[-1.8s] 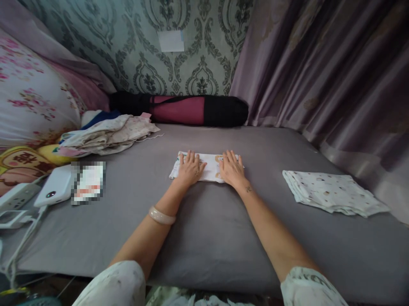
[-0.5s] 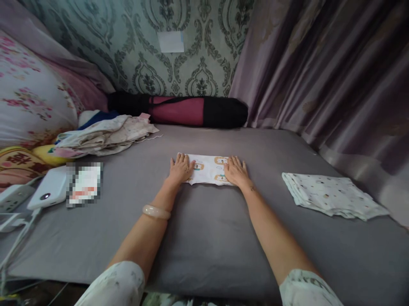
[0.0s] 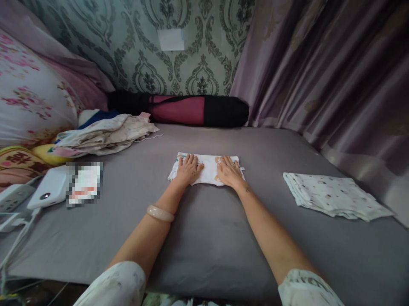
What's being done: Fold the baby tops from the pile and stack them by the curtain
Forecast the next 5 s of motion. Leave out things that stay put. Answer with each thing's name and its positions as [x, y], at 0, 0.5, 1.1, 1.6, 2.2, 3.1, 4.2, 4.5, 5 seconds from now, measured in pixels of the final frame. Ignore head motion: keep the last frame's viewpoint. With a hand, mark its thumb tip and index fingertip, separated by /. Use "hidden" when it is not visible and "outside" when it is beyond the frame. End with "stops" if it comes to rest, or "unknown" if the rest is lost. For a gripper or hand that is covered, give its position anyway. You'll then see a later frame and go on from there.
left hand: [202, 165]/[197, 158] [207, 164]/[203, 157] [206, 164]/[205, 158] [180, 152]/[184, 150] [173, 152]/[177, 149] [165, 150]/[169, 147] [198, 166]/[200, 160] [199, 166]/[201, 160] [205, 170]/[205, 163]
right hand: [219, 165]/[221, 158] [218, 164]/[218, 156] [215, 167]/[216, 159] [200, 163]/[205, 157] [189, 162]/[194, 155] [173, 162]/[177, 153] [202, 166]/[202, 158] [203, 165]/[203, 158] [212, 165]/[214, 158]

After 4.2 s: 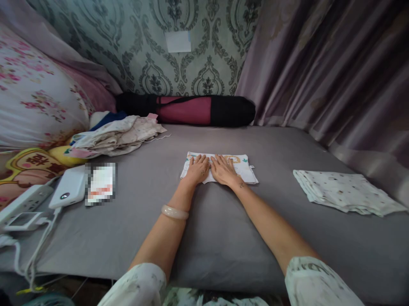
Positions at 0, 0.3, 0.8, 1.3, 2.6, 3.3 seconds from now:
left hand: [209, 165]/[209, 159] [209, 165]/[211, 159] [216, 169]/[214, 162] [211, 164]/[207, 156] [216, 171]/[212, 163] [192, 160]/[187, 158]
right hand: [213, 165]/[212, 158] [213, 164]/[213, 157] [222, 164]/[223, 157] [232, 160]/[235, 154] [225, 169]/[223, 161] [251, 160]/[248, 161]

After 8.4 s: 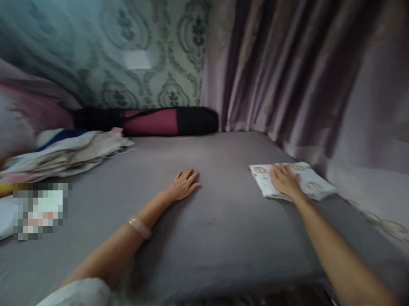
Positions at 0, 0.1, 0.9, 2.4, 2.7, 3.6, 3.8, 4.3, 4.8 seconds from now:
pale pink printed long-sleeve baby top: [86, 147] [86, 147] [86, 147] [86, 144] [92, 136] [150, 156] [155, 155] [172, 159] [195, 167]
left hand: [199, 184]/[198, 174] [193, 182]/[192, 172] [166, 175]/[165, 168] [48, 144]/[49, 144] [75, 117]/[76, 118] [155, 134]/[157, 135] [164, 128]/[167, 131] [154, 141]/[162, 130] [170, 147]/[175, 140]
right hand: [273, 171]/[270, 165] [271, 170]/[268, 163] [219, 178]/[220, 170] [176, 190]/[177, 180] [175, 190]/[176, 180] [175, 175]/[174, 163] [169, 175]/[172, 162] [192, 151]/[191, 155] [221, 136]/[222, 146]

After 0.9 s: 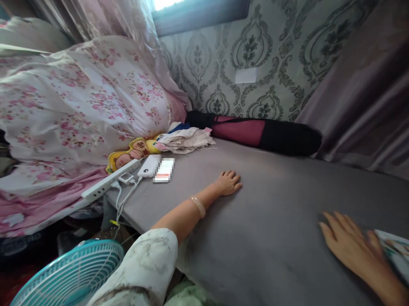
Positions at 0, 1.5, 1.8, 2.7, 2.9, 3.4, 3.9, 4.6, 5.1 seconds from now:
pale pink printed long-sleeve baby top: [192, 139] [193, 137] [201, 133] [250, 164] [261, 166] [268, 174] [295, 195] [287, 208] [285, 210]
left hand: [242, 185]/[241, 177] [179, 132]/[179, 132] [201, 118]/[200, 119] [278, 148]/[274, 148] [301, 147]/[294, 149] [267, 153]/[276, 144] [282, 165]/[285, 158] [288, 184]/[289, 185] [290, 187]/[289, 187]
right hand: [312, 221]/[310, 210] [251, 205]/[251, 194] [251, 205]/[250, 195] [263, 192]/[262, 178] [260, 189]/[264, 177] [309, 178]/[298, 180] [376, 177]/[364, 189] [324, 193]/[316, 185] [298, 197]/[290, 195]

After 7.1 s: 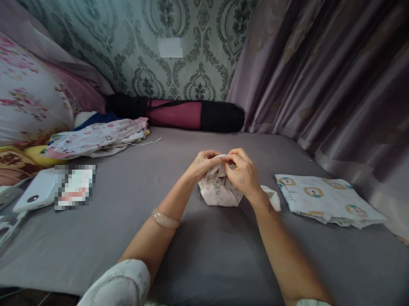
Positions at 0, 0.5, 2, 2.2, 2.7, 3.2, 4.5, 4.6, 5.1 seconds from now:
pale pink printed long-sleeve baby top: [220, 184] [220, 183] [222, 182] [222, 182] [226, 178] [231, 174] [207, 165] [204, 166] [202, 163]
left hand: [227, 158]/[225, 159] [225, 157]/[221, 155] [223, 163]/[223, 162] [225, 160]/[221, 167] [217, 149]/[217, 154] [219, 160]/[220, 153] unknown
right hand: [226, 161]/[223, 162] [225, 160]/[224, 162] [233, 160]/[229, 158] [232, 162]/[227, 158] [240, 155]/[240, 160] [256, 148]/[255, 160] [249, 133]/[250, 140] [248, 139]/[240, 145] [244, 131]/[249, 135]

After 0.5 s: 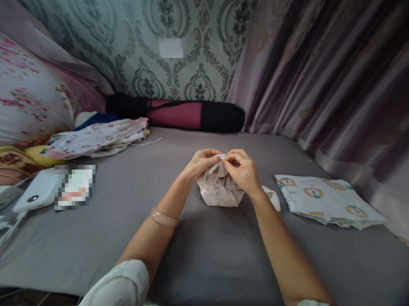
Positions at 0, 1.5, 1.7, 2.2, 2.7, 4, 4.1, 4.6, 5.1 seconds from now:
pale pink printed long-sleeve baby top: [220, 184] [222, 183] [223, 183] [226, 178] [231, 175] [207, 166] [204, 168] [202, 164] [202, 123]
left hand: [225, 158]/[221, 156] [223, 163]/[224, 163] [225, 161]/[221, 167] [217, 149]/[217, 154] [220, 160]/[221, 153] unknown
right hand: [225, 160]/[224, 163] [234, 161]/[229, 158] [232, 163]/[227, 159] [240, 155]/[240, 161] [256, 148]/[255, 160] [250, 133]/[250, 140] [248, 139]/[240, 146] [244, 131]/[249, 136] [253, 93]/[252, 103]

